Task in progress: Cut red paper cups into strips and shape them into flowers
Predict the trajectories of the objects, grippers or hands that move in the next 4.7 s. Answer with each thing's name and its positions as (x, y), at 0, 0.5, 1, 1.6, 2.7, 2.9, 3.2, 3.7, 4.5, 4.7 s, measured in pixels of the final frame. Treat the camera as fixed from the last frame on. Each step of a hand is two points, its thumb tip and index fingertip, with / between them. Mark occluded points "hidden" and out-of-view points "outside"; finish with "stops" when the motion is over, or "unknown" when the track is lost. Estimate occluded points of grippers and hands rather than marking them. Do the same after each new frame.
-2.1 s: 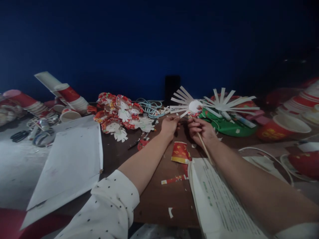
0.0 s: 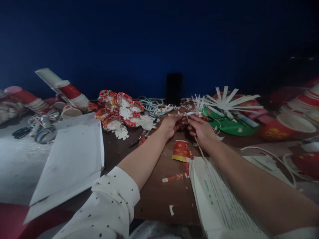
left hand: (182, 114)/(183, 115) (186, 113)/(184, 117) (186, 115)/(185, 119) (185, 113)/(184, 116) (188, 115)/(183, 119) stops

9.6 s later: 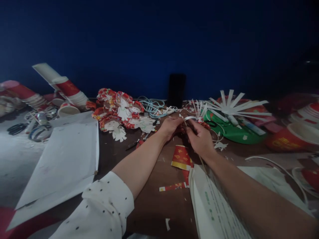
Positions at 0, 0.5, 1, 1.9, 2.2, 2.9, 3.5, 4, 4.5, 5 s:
cut paper cup flower: (200, 118) (201, 118) (204, 117) (203, 117) (202, 118) (203, 113) (190, 110) (176, 120) (196, 114) (200, 113)
thin wooden stick: (197, 149) (197, 151) (198, 149) (198, 151) (198, 152) (196, 152) (200, 155) (200, 153) (200, 150) (196, 154)
right hand: (186, 126)/(184, 119) (186, 128)/(183, 121) (187, 126)/(185, 120) (188, 125)/(185, 119) (188, 125)/(184, 118) (186, 128)/(183, 120) (188, 126)/(181, 121) (188, 123)/(185, 122) (186, 124)/(185, 122) (187, 128)/(182, 126)

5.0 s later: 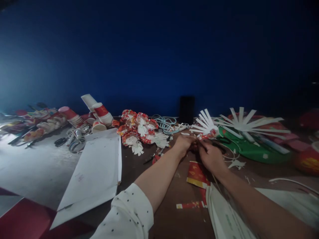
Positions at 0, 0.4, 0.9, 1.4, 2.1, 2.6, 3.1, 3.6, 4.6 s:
cut paper cup flower: (211, 130) (191, 130) (198, 129) (204, 128) (204, 129) (199, 132) (193, 136) (196, 131) (203, 130)
right hand: (199, 144)/(194, 142) (197, 145)/(194, 141) (198, 145)/(195, 138) (196, 142)/(193, 140) (198, 142)/(201, 143) (200, 142)/(197, 144) (202, 143)/(197, 142) (199, 143)/(196, 144) (201, 137)/(200, 137)

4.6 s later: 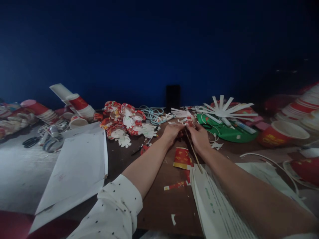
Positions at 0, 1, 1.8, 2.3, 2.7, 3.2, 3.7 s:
cut paper cup flower: (188, 118) (196, 118) (192, 114) (190, 114) (187, 113) (187, 112) (181, 114)
thin wooden stick: (193, 150) (190, 147) (185, 142) (186, 141) (186, 144) (188, 144) (185, 146)
left hand: (185, 125)/(184, 127) (186, 123)/(186, 126) (184, 119)/(182, 122) (183, 119)/(182, 120) (180, 119)/(180, 119) (181, 118)/(180, 119) (180, 121)/(179, 121)
right hand: (187, 124)/(185, 125) (187, 122)/(189, 121) (185, 118)/(187, 117) (183, 118)/(183, 118) (179, 123)/(180, 120) (181, 121)/(182, 120) (178, 124)/(178, 121)

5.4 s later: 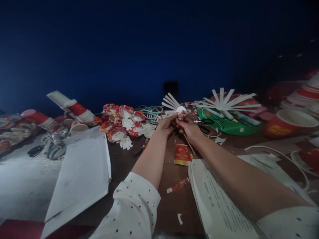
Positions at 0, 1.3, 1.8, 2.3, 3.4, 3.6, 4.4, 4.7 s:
cut paper cup flower: (180, 111) (185, 108) (181, 106) (192, 108) (192, 108) (192, 108) (191, 110) (190, 111)
thin wooden stick: (188, 142) (196, 136) (183, 138) (190, 138) (191, 140) (191, 140) (191, 143) (191, 145)
right hand: (174, 121)/(177, 118) (184, 117)/(186, 114) (175, 121)/(175, 119) (178, 117)/(180, 115) (179, 119)/(178, 113) (179, 119)/(178, 114) (180, 121)/(177, 114) (180, 122)/(177, 116)

